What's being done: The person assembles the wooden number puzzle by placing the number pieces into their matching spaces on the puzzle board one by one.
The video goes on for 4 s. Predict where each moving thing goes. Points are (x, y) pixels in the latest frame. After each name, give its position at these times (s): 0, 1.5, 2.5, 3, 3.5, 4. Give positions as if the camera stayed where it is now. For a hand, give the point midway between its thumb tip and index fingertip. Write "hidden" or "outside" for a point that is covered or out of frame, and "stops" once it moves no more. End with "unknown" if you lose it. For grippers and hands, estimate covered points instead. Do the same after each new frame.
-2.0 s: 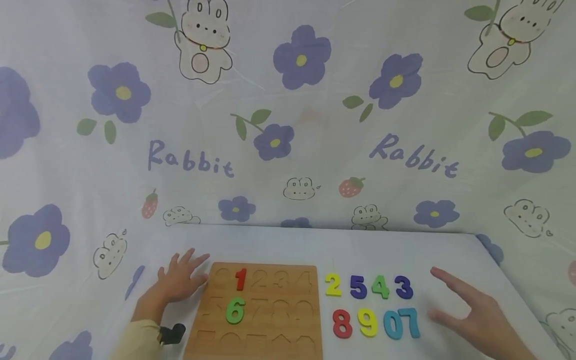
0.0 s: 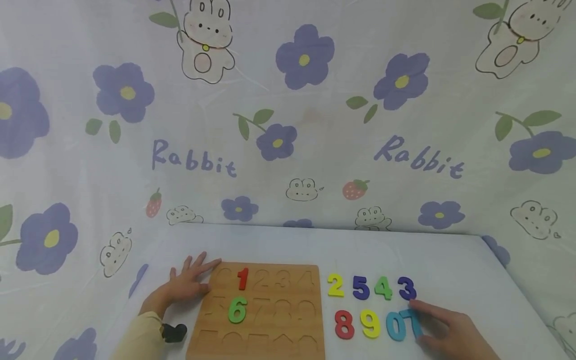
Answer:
blue number 7 piece: (412, 321) (415, 307) (312, 281) (276, 292) (264, 304) (262, 305)
right hand: (402, 308) (406, 295) (312, 270) (277, 281) (265, 292) (262, 296)

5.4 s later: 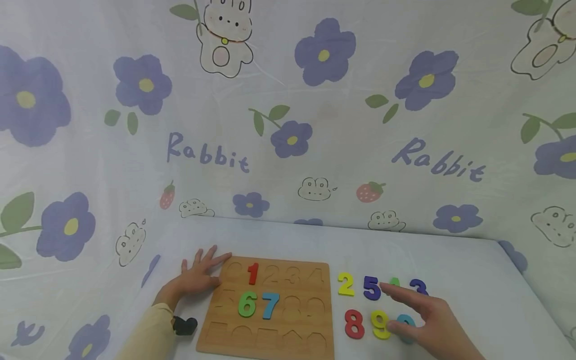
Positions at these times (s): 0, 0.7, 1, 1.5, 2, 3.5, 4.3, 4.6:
blue number 0 piece: (406, 322) (406, 322) (406, 322) (407, 328) (406, 328) (293, 263) (238, 262) (236, 266)
right hand: (376, 291) (410, 301) (403, 307) (398, 314) (396, 314) (297, 251) (245, 250) (242, 254)

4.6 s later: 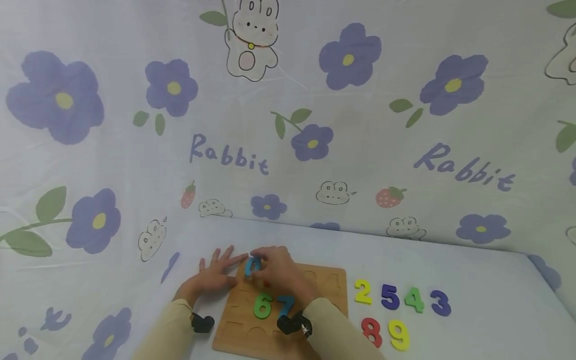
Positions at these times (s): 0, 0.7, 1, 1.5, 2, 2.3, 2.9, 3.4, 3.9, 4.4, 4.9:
yellow number 9 piece: (399, 335) (399, 335) (399, 335) (399, 335) (399, 335) (399, 335) (399, 335) (402, 329) (378, 314) (347, 314) (332, 315)
right hand: (259, 256) (256, 261) (264, 257) (310, 267) (371, 302) (387, 313) (390, 321) (393, 317) (372, 301) (344, 301) (331, 302)

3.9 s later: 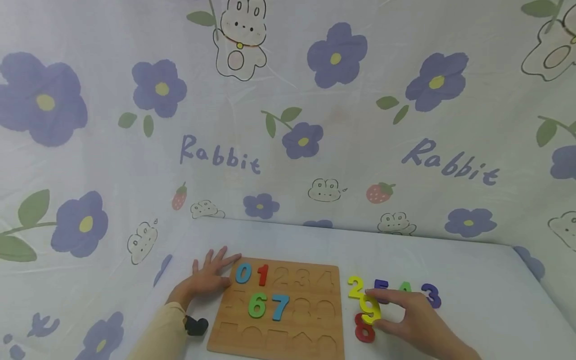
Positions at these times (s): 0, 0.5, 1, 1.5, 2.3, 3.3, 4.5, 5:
yellow number 9 piece: (370, 308) (341, 310) (326, 312) stops
red number 8 piece: (364, 329) (364, 329) (364, 329) (364, 329) (364, 329) (364, 329) (347, 302) (311, 303)
right hand: (365, 296) (338, 297) (325, 299) (329, 299) (365, 303) (359, 314) (345, 289) (314, 290)

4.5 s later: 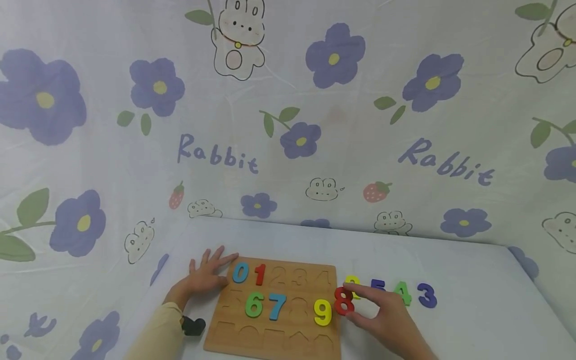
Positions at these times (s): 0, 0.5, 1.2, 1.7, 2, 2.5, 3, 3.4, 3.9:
red number 8 piece: (344, 301) (309, 302) (299, 310) stops
right hand: (342, 288) (311, 288) (298, 296) (316, 290) (353, 289) (416, 287) (421, 284) (417, 283) (418, 280)

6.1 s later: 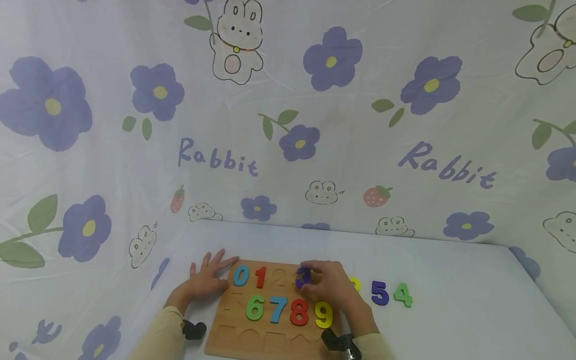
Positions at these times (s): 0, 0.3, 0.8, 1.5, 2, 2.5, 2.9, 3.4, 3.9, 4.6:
green number 4 piece: (403, 295) (403, 295) (403, 295) (403, 295) (403, 295) (403, 295) (401, 296) (401, 296) (397, 286) (347, 273)
right hand: (305, 268) (303, 270) (302, 269) (339, 257) (387, 269) (403, 281) (397, 284) (395, 287) (392, 276) (348, 264)

